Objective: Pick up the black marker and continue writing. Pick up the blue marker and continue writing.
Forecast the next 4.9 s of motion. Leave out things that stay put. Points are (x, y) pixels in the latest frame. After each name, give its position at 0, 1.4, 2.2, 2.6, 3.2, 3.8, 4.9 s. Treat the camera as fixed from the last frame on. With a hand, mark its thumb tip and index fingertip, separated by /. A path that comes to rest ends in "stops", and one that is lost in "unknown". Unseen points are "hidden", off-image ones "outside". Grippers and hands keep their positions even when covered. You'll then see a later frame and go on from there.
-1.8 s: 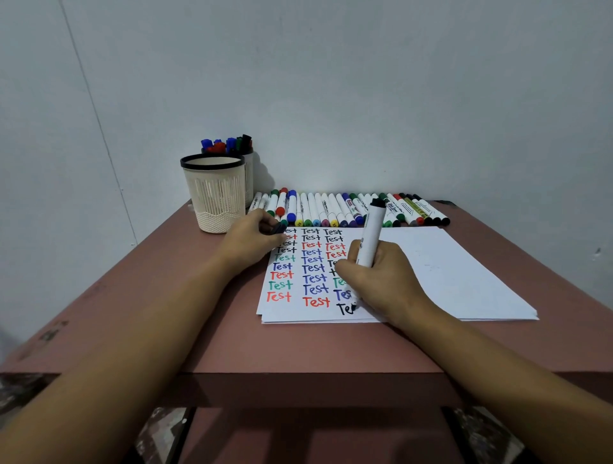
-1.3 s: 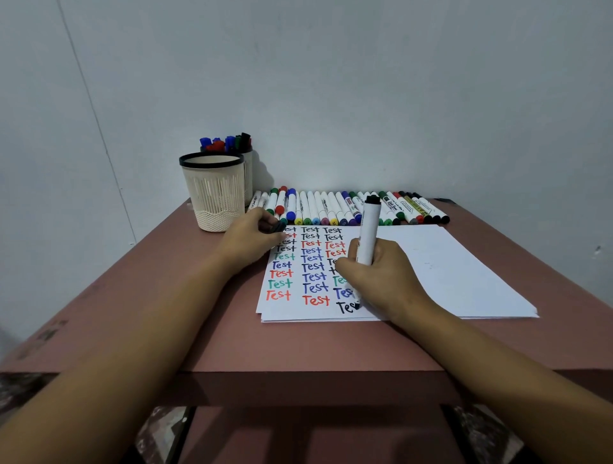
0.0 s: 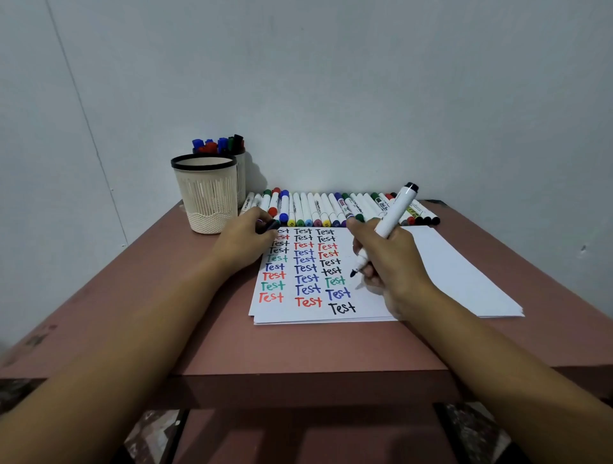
white marker with black ends: (385, 228) (336, 206) (310, 199) (266, 171) (212, 121) hidden hidden
black marker cap: (267, 226) (296, 222) (278, 198) (245, 154) (207, 99) hidden hidden
left hand: (278, 227)/(272, 216) (305, 224)/(303, 216) (288, 198)/(286, 196) (257, 153)/(249, 142) (208, 104)/(204, 98) (205, 141)/(221, 141) (270, 230)/(271, 229)
right hand: (347, 220)/(364, 244) (313, 204)/(320, 216) (350, 188)/(335, 205) (316, 233)/(316, 230) (313, 234)/(311, 225) (311, 235)/(309, 222) (285, 215)/(282, 206)

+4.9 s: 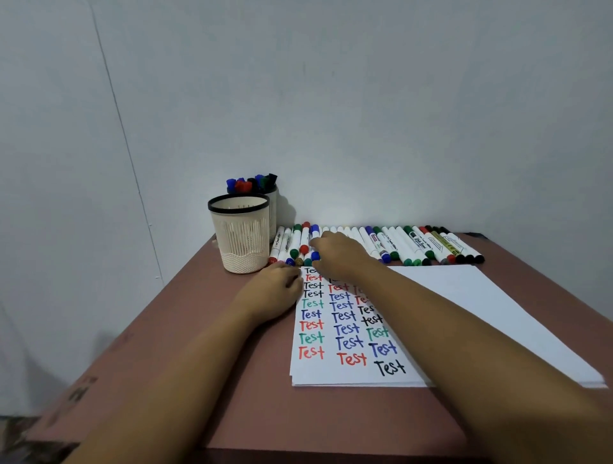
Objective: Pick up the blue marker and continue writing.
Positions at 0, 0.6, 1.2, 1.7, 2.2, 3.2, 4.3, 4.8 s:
white marker with blue ends: (315, 241) (335, 222) (357, 253) (356, 256) (416, 223) (403, 242) (408, 242) (410, 241)
blue marker cap: (314, 228) (319, 224) hidden hidden (291, 255) (308, 264) stops
left hand: (303, 272)/(302, 268) (299, 261)/(302, 250) (341, 264)/(339, 256) (344, 266)/(340, 254) (294, 254)/(301, 246) (318, 269)/(310, 259) stops
right hand: (317, 254)/(313, 244) (349, 219)/(344, 213) (363, 236)/(361, 253) (360, 240)/(360, 251) (402, 218)/(411, 219) (380, 252)/(384, 253) (383, 251)/(389, 253) (385, 248)/(392, 250)

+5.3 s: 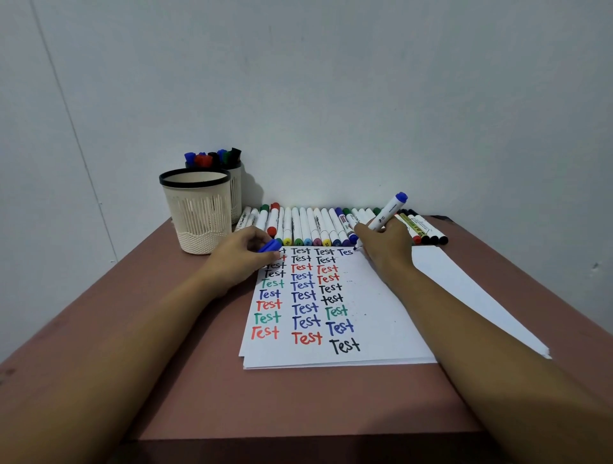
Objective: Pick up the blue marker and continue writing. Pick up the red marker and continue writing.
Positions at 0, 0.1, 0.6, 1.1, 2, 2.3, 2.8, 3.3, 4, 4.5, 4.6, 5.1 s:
white marker with blue ends: (382, 218) (380, 219) (382, 218) (383, 211) (330, 222) (327, 226) (330, 228) (289, 208) (204, 134) hidden hidden hidden
blue marker cap: (272, 246) (272, 246) (271, 246) (272, 247) (291, 246) (292, 249) (297, 246) (261, 206) (198, 106) hidden hidden hidden
left hand: (281, 252)/(274, 240) (281, 251)/(274, 240) (282, 252)/(275, 241) (280, 251)/(276, 239) (301, 252)/(301, 238) (302, 254)/(302, 245) (302, 252)/(302, 242) (274, 207)/(272, 201) (192, 114)/(192, 111) (202, 158)/(207, 160) (201, 154)/(207, 152) (258, 205)/(261, 206)
right hand: (356, 224)/(365, 226) (356, 227)/(365, 229) (357, 225)/(364, 229) (358, 219)/(362, 216) (310, 222)/(307, 232) (311, 222)/(309, 239) (314, 223)/(312, 237) (346, 218)/(335, 230) (317, 248)/(314, 234) (314, 248)/(310, 229) (314, 247)/(310, 230) (315, 249)/(313, 243)

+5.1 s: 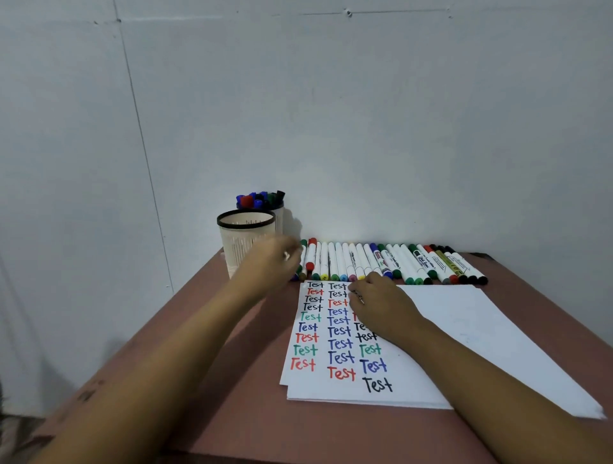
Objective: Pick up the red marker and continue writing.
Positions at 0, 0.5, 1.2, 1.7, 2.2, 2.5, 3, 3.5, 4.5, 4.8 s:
white marker with red ends: (310, 254) (310, 254) (323, 245) (350, 276) (355, 274) (356, 273) (351, 272) (428, 257) (412, 267) (411, 268)
red marker cap: (312, 241) (312, 241) (311, 245) (316, 264) (321, 287) (321, 287) (311, 288) (296, 275) (306, 282) (306, 282)
left hand: (299, 245)/(302, 245) (301, 288)/(304, 277) (296, 282)/(302, 277) (332, 284)/(331, 262) (344, 285)/(340, 288) (342, 282)/(341, 282) (343, 285)/(338, 266) (303, 275)/(303, 261) (316, 285)/(314, 277) (316, 285)/(315, 277)
right hand: (351, 286)/(349, 279) (315, 264)/(316, 253) (334, 242)/(332, 239) (381, 268)/(364, 263) (362, 255)/(361, 273) (362, 253)/(361, 273) (365, 252)/(357, 263) (402, 257)/(418, 253) (389, 274)/(393, 274) (385, 276)/(393, 277)

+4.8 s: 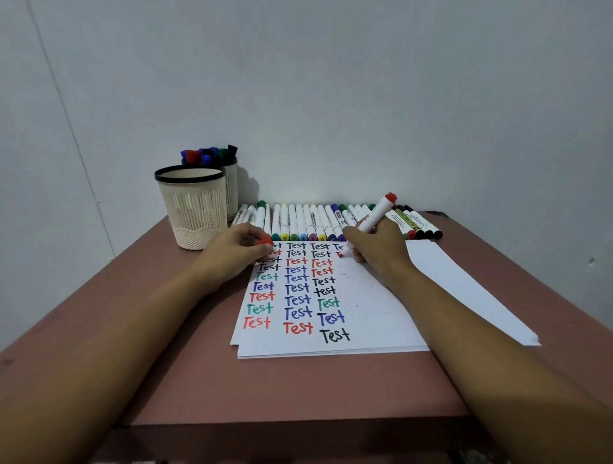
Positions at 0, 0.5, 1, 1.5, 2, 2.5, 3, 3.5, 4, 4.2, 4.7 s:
white marker with red ends: (371, 222) (375, 220) (377, 220) (382, 219) (383, 218) (380, 209) (342, 217) (332, 224) (333, 225) (332, 219) (268, 184)
red marker cap: (262, 242) (264, 241) (265, 241) (265, 242) (264, 243) (270, 238) (290, 240) (293, 241) (302, 239) (296, 232) (240, 182)
left hand: (272, 244)/(271, 235) (272, 244)/(272, 237) (273, 244)/(272, 236) (273, 244)/(272, 237) (273, 244)/(272, 237) (277, 238)/(280, 224) (297, 242)/(299, 231) (298, 246)/(295, 249) (307, 241)/(292, 250) (304, 235)/(301, 218) (255, 182)/(249, 174)
right hand: (345, 232)/(353, 233) (349, 230)/(355, 231) (350, 227)/(358, 229) (356, 225)/(364, 227) (357, 224)/(367, 227) (354, 216)/(357, 216) (319, 216)/(317, 220) (306, 225)/(305, 233) (309, 222)/(310, 233) (317, 208)/(310, 228) (313, 250)/(313, 243)

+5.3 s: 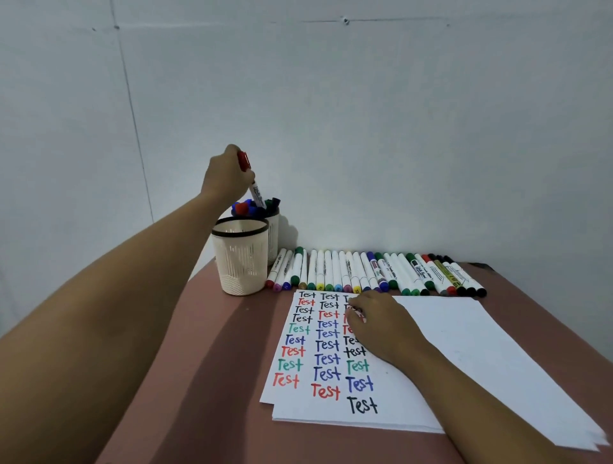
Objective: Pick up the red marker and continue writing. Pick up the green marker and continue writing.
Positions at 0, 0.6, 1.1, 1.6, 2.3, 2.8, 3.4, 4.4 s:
red marker cap: (243, 162) (259, 205) (261, 208) stops
white marker with green ends: (297, 265) (297, 265) (297, 265) (297, 265) (294, 266) (321, 257) (337, 297) (345, 294)
left hand: (245, 170)/(240, 161) (250, 198)/(257, 197) (292, 214)/(298, 206) (291, 302)/(294, 289) (292, 304)/(294, 292) (287, 295)/(293, 285) (321, 308)/(324, 297) (333, 303)/(338, 293)
right hand: (348, 302)/(346, 295) (347, 301)/(345, 293) (349, 304)/(347, 297) (339, 292)/(342, 293) (294, 280)/(291, 270) (348, 252)/(340, 244) (363, 279)/(353, 280) (357, 270)/(354, 283)

